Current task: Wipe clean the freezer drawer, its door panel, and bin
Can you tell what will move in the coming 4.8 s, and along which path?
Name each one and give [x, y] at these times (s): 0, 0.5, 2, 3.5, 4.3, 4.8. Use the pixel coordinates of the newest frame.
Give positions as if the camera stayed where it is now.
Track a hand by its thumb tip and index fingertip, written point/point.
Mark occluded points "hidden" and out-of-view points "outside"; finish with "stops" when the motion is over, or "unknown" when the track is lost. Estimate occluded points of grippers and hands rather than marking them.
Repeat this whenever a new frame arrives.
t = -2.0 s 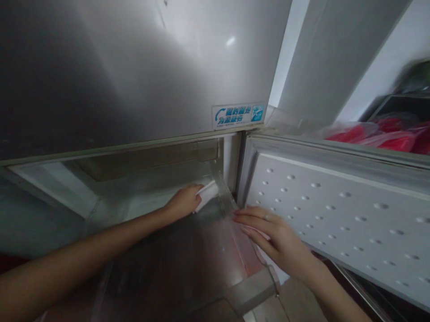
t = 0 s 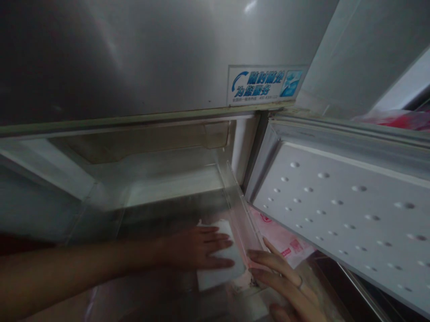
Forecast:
white cleaning cloth: [218, 255] [209, 181] [211, 200] [207, 191] [210, 218] [214, 243]
left hand: [213, 259]/[232, 261] [204, 186]/[216, 187] [207, 209]/[221, 208] [198, 196]/[216, 198] [204, 228]/[220, 228] [209, 259]/[227, 259]
right hand: [271, 316]/[255, 275] [270, 310]/[254, 276] [274, 305]/[255, 275] [277, 300]/[256, 279] [277, 295]/[261, 272] [277, 293]/[260, 270]

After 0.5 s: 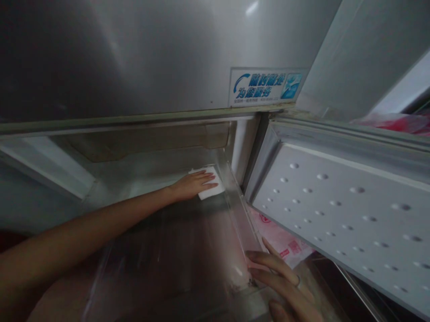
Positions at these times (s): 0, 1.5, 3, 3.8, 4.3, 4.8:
white cleaning cloth: [209, 182] [211, 200] [207, 191] [209, 218] [213, 243] [210, 215]
left hand: [204, 187]/[216, 187] [207, 209]/[221, 208] [198, 196]/[216, 198] [204, 227]/[219, 228] [208, 259]/[226, 259] [205, 215]/[218, 216]
right hand: [269, 308]/[253, 275] [272, 303]/[254, 275] [276, 299]/[254, 278] [276, 294]/[259, 271] [275, 292]/[259, 270] [277, 289]/[260, 271]

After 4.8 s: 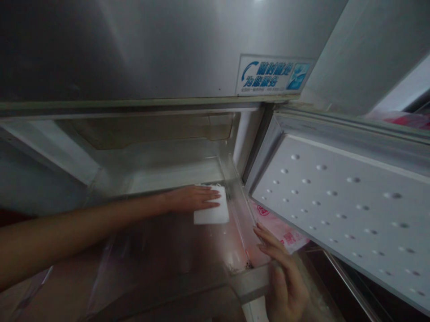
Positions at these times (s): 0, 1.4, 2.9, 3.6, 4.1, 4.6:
white cleaning cloth: [210, 205] [203, 200] [186, 205] [186, 180] [178, 229] [173, 186]
left hand: [206, 204]/[218, 206] [194, 205]/[209, 205] [178, 223]/[193, 224] [176, 182]/[193, 184] [167, 231]/[186, 239] [164, 191]/[180, 195]

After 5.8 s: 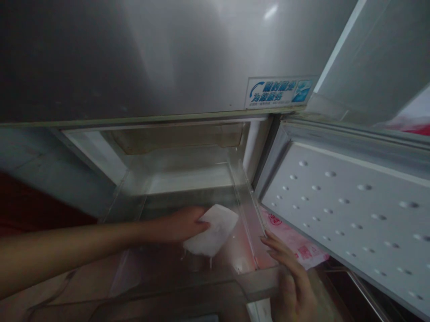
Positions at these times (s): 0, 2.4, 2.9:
white cleaning cloth: [212, 230] [235, 174] [224, 169]
left hand: [210, 225]/[215, 226] [238, 166]/[236, 174] [230, 161]/[228, 166]
right hand: [280, 271]/[268, 256] [283, 276]/[271, 254] [287, 283]/[272, 254]

